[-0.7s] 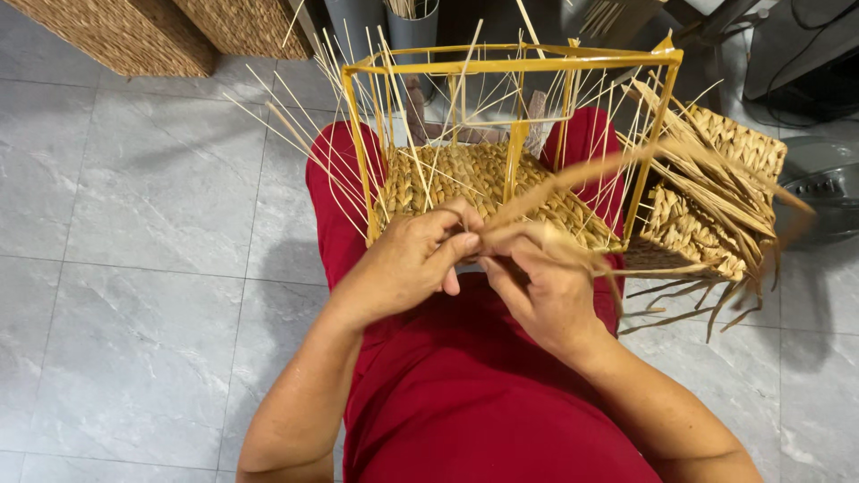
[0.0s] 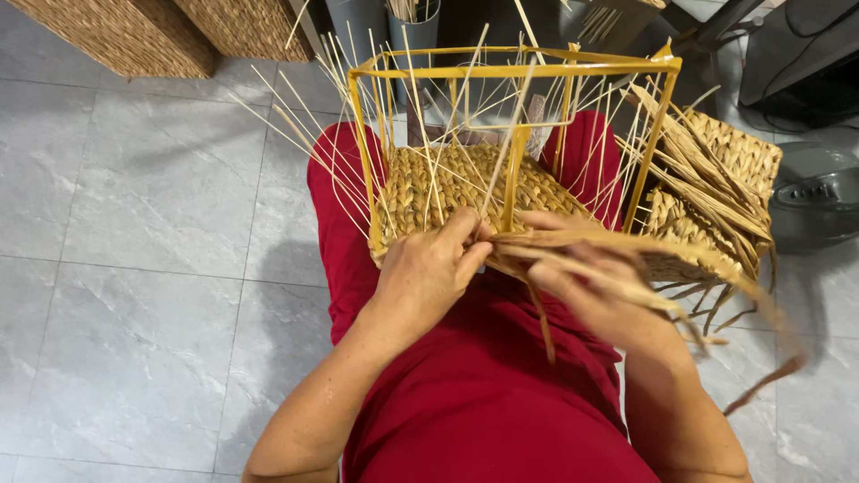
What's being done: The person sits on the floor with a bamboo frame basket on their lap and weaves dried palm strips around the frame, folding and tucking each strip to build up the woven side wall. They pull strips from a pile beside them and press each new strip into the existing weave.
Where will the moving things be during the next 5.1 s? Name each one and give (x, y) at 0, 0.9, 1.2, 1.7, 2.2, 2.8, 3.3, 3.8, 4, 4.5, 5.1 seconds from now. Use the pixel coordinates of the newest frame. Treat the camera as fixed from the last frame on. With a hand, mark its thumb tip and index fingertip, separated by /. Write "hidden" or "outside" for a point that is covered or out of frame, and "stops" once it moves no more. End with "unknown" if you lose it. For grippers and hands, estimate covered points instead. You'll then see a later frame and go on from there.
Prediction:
dried palm weaving strips: (604, 252) (519, 245) (514, 215) (520, 213) (539, 191) (571, 232) (613, 258) (645, 252) (643, 263) (578, 256) (615, 245)
left hand: (489, 245)/(479, 231) (492, 233)/(478, 231) (495, 231)/(495, 225) (443, 210)/(454, 205) (474, 267)/(481, 222) (467, 256)/(494, 229) (474, 255)/(490, 215) (423, 258)/(425, 240) (459, 273)/(487, 250) (498, 261)/(520, 236) (511, 249)/(521, 236)
right hand: (536, 265)/(526, 242) (520, 229)/(515, 183) (514, 220)/(505, 198) (529, 228)/(540, 226) (550, 221)/(541, 178) (594, 271)/(587, 272) (688, 284)/(681, 285) (808, 267)/(788, 264) (668, 314)/(644, 299) (545, 304)/(535, 277) (546, 297)/(541, 273)

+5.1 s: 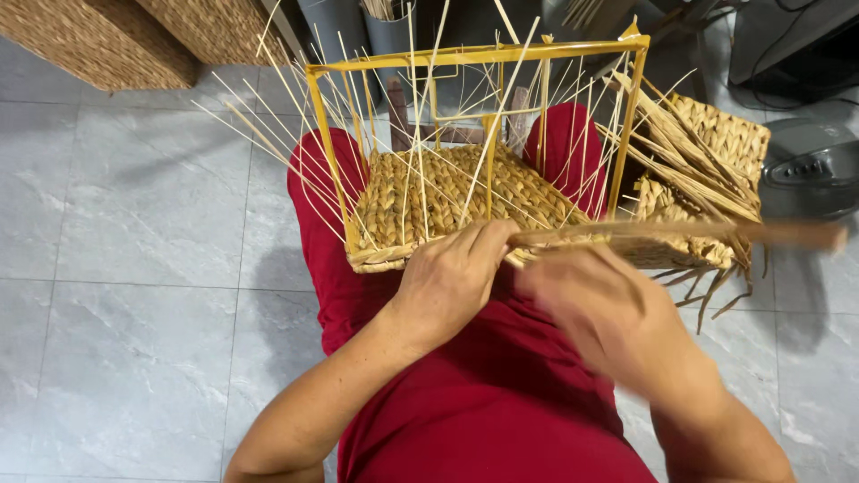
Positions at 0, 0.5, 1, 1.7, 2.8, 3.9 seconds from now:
dried palm weaving strips: (604, 235) (587, 336) (579, 343) (593, 232) (606, 236) (610, 244)
left hand: (497, 245)/(505, 231) (500, 272)/(506, 261) (494, 279)/(507, 260) (494, 257)/(528, 220) (535, 260)/(531, 245) (525, 260)/(524, 246)
right hand: (531, 293)/(524, 269) (497, 225)/(502, 210) (500, 237)/(498, 236) (552, 268)/(573, 242) (664, 256)/(667, 221) (557, 238)/(568, 220)

